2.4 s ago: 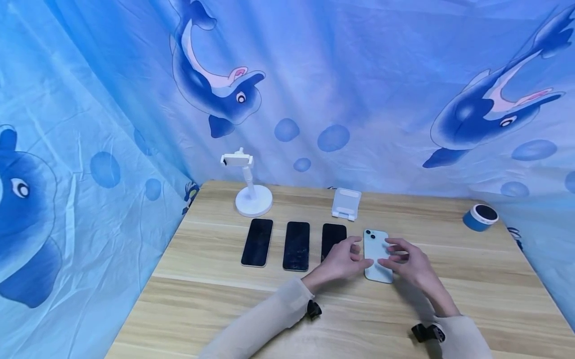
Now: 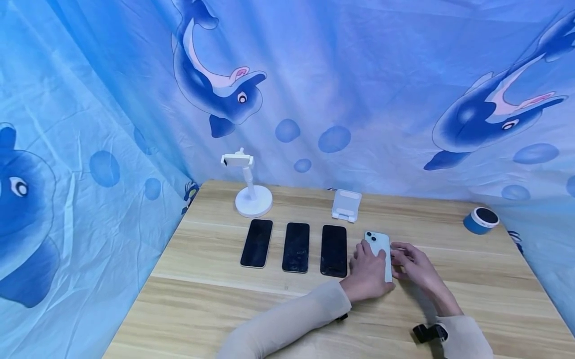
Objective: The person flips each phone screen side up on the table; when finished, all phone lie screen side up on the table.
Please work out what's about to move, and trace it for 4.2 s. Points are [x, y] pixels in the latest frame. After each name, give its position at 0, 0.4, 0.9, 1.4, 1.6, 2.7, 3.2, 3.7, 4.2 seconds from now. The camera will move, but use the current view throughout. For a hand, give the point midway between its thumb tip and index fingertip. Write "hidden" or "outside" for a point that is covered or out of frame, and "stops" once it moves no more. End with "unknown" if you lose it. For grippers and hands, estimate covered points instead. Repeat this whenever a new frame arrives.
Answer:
left hand: [388, 273] [388, 275] [389, 277] [389, 271] [388, 268] [382, 261] [380, 259] [378, 256] [371, 255]
right hand: [392, 250] [391, 254] [388, 256] [387, 254] [387, 252] [384, 245] [381, 245] [378, 243] [373, 244]

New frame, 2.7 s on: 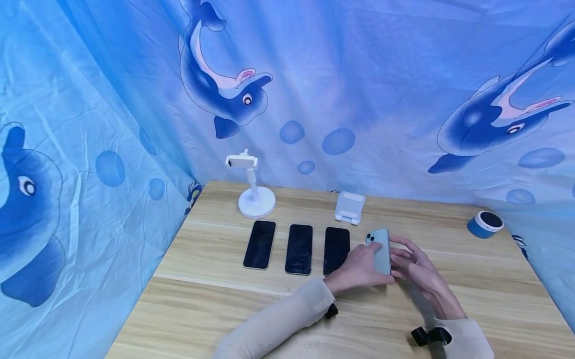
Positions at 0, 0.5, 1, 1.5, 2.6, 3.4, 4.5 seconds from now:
left hand: [386, 264] [384, 261] [382, 259] [374, 258] [365, 262] stops
right hand: [388, 248] [385, 248] [382, 245] [377, 247] [375, 252] [377, 254] [380, 256]

